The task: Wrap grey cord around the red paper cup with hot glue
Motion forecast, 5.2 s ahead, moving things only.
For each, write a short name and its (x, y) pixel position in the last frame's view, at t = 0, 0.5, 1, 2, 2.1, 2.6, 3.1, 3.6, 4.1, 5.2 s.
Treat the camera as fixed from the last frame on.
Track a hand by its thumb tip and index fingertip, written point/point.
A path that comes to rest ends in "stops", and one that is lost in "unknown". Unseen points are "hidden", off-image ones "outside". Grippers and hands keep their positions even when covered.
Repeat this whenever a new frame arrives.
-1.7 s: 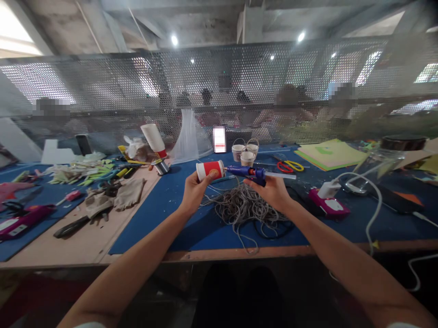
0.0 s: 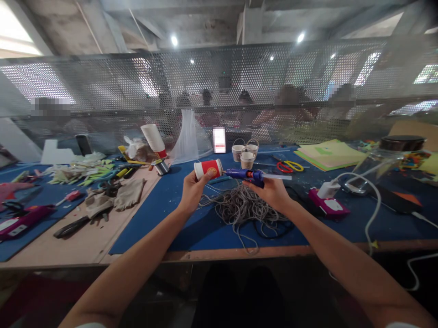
red paper cup: (209, 169) (209, 169) (212, 171) (213, 174) (213, 174) (214, 175) (213, 173) (217, 177) (219, 179) (221, 180)
blue hot glue gun: (246, 175) (246, 176) (255, 164) (257, 171) (258, 172) (257, 178) (247, 177) stops
left hand: (212, 172)/(212, 169) (212, 172)/(213, 168) (215, 174)/(215, 172) (215, 173)/(215, 173) (215, 173)/(215, 172) (216, 174)/(217, 174) (216, 175)/(217, 172) (221, 179)/(222, 177) (223, 180)/(223, 179) (224, 183)/(224, 182)
right hand: (245, 184)/(248, 177) (245, 183)/(249, 179) (250, 174)/(252, 173) (258, 172)/(263, 179) (260, 173)/(264, 180) (261, 175)/(265, 176) (231, 181)/(231, 176) (233, 175)/(233, 175) stops

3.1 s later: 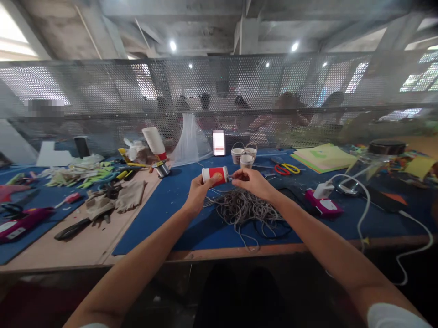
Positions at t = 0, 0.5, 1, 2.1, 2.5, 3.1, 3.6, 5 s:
red paper cup: (216, 175) (219, 178) (221, 180) (223, 181) (223, 183) (224, 183) (222, 180) (214, 175)
left hand: (219, 176)/(219, 174) (223, 180)/(223, 179) (225, 181)/(225, 181) (226, 184)/(226, 183) (226, 185)/(226, 185) (227, 186)/(227, 185) (223, 180)/(224, 179) (217, 175)/(216, 173)
right hand: (232, 182)/(232, 178) (234, 176)/(234, 176) (235, 175)/(235, 175) (236, 174)/(236, 175) (236, 174)/(236, 175) (237, 173)/(236, 175) (238, 176)/(235, 173) (240, 177)/(236, 178)

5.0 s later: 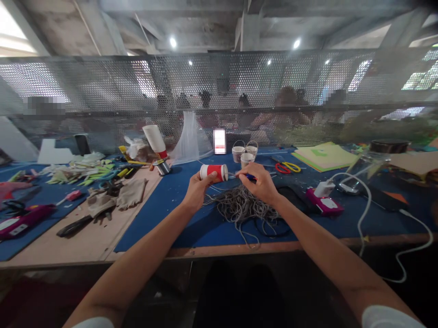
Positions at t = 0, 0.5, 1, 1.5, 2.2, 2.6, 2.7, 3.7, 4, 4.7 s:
blue hot glue gun: (250, 177) (250, 177) (258, 173) (258, 153) (253, 164) (246, 171) (246, 171) stops
right hand: (240, 175)/(236, 176) (262, 176)/(266, 176) (264, 176)/(270, 180) (258, 164)/(262, 163) (249, 175)/(248, 175) (244, 180)/(249, 183) (243, 181)/(248, 182) (243, 182)/(245, 175) stops

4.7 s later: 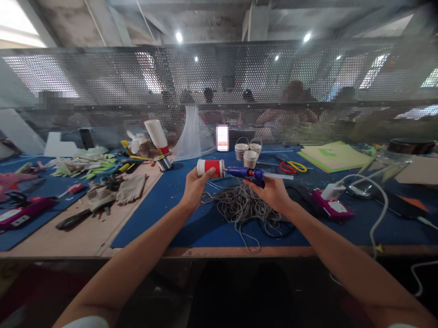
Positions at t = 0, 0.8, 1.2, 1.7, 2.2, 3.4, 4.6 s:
red paper cup: (211, 168) (210, 168) (211, 167) (214, 171) (215, 171) (215, 172) (219, 174)
blue hot glue gun: (247, 173) (246, 175) (249, 171) (251, 164) (259, 168) (250, 171) (250, 171)
left hand: (214, 169)/(214, 166) (214, 168)/(214, 166) (214, 168)/(214, 166) (217, 170)/(216, 170) (218, 170)/(216, 170) (219, 172)/(218, 171) (223, 175)/(222, 176)
right hand: (246, 182)/(247, 174) (245, 183)/(248, 176) (246, 181)/(251, 181) (254, 170)/(254, 178) (259, 170)/(269, 181) (233, 175)/(233, 176) (234, 168)/(234, 169)

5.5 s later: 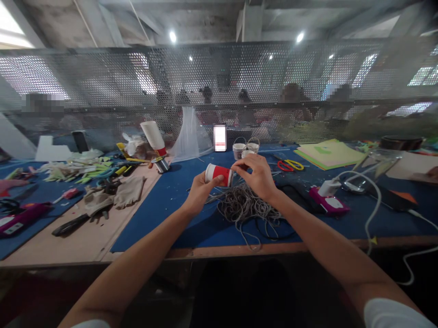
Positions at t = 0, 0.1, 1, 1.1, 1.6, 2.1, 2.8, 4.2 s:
blue hot glue gun: (249, 170) (249, 170) (249, 170) (249, 170) (249, 170) hidden hidden (264, 173)
right hand: (234, 168)/(234, 168) (234, 167)/(234, 169) (235, 167)/(235, 169) (235, 167)/(235, 169) (235, 167)/(236, 168) (240, 162)/(234, 164) (238, 171)/(236, 169) (269, 176)/(275, 181)

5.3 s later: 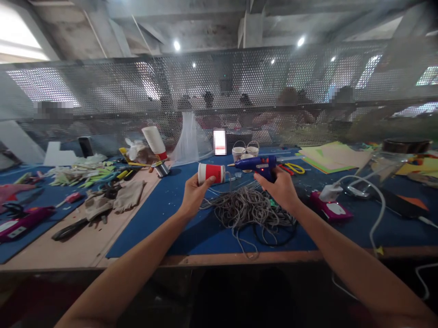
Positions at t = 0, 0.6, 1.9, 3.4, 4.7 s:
blue hot glue gun: (259, 165) (258, 163) (252, 170) (247, 178) (247, 180)
right hand: (256, 175)/(257, 174) (252, 177)/(252, 178) (247, 182)/(244, 181) (244, 187)/(246, 185) (244, 187)/(246, 183)

